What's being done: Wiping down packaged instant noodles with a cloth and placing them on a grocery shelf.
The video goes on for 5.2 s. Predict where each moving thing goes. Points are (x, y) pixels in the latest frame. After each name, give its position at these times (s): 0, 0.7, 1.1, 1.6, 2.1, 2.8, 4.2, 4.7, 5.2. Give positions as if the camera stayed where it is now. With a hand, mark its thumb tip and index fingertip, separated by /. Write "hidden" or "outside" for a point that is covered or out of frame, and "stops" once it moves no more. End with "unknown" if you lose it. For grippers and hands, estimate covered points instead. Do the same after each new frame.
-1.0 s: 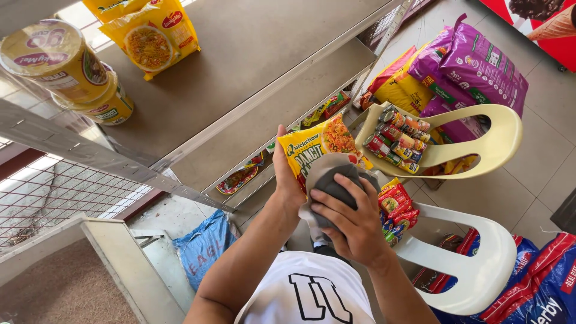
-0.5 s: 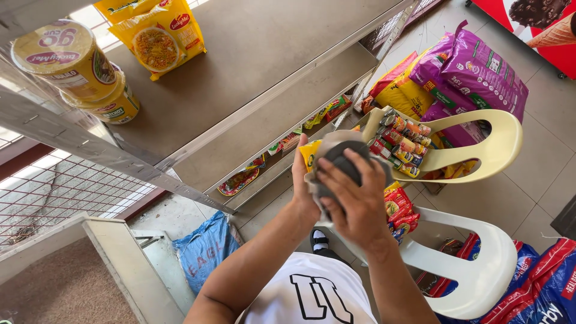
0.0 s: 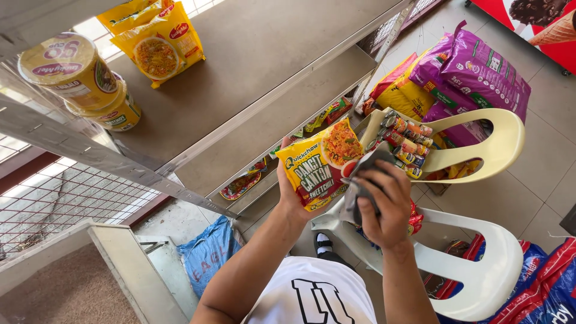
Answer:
yellow Quickchow pancit canton noodle packet: (321, 165) (343, 184) (346, 174) (370, 176) (393, 154) (414, 177) (378, 145) (369, 158) (357, 157)
gray wiping cloth: (367, 183) (390, 161) (402, 166) (405, 167) (401, 173) (467, 157) (392, 169) (393, 145) (391, 150)
left hand: (285, 137)/(336, 132) (311, 145)/(364, 157) (303, 146)/(360, 144) (340, 138)/(397, 143) (357, 134)/(411, 141) (389, 138)/(440, 135) (344, 147)/(373, 140) (342, 130)/(384, 131) (329, 127)/(375, 132)
right hand: (359, 193)/(356, 178) (378, 174)/(376, 152) (392, 180)/(390, 159) (385, 194)/(391, 161) (382, 210)/(376, 184) (447, 184)/(447, 162) (374, 208)/(373, 176) (392, 140)/(393, 121) (392, 147)/(393, 128)

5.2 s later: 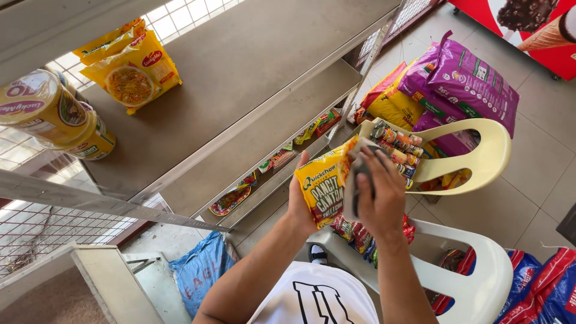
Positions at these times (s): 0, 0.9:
gray wiping cloth: (362, 176) (336, 197)
right hand: (362, 173)/(364, 153) (319, 220)/(321, 192)

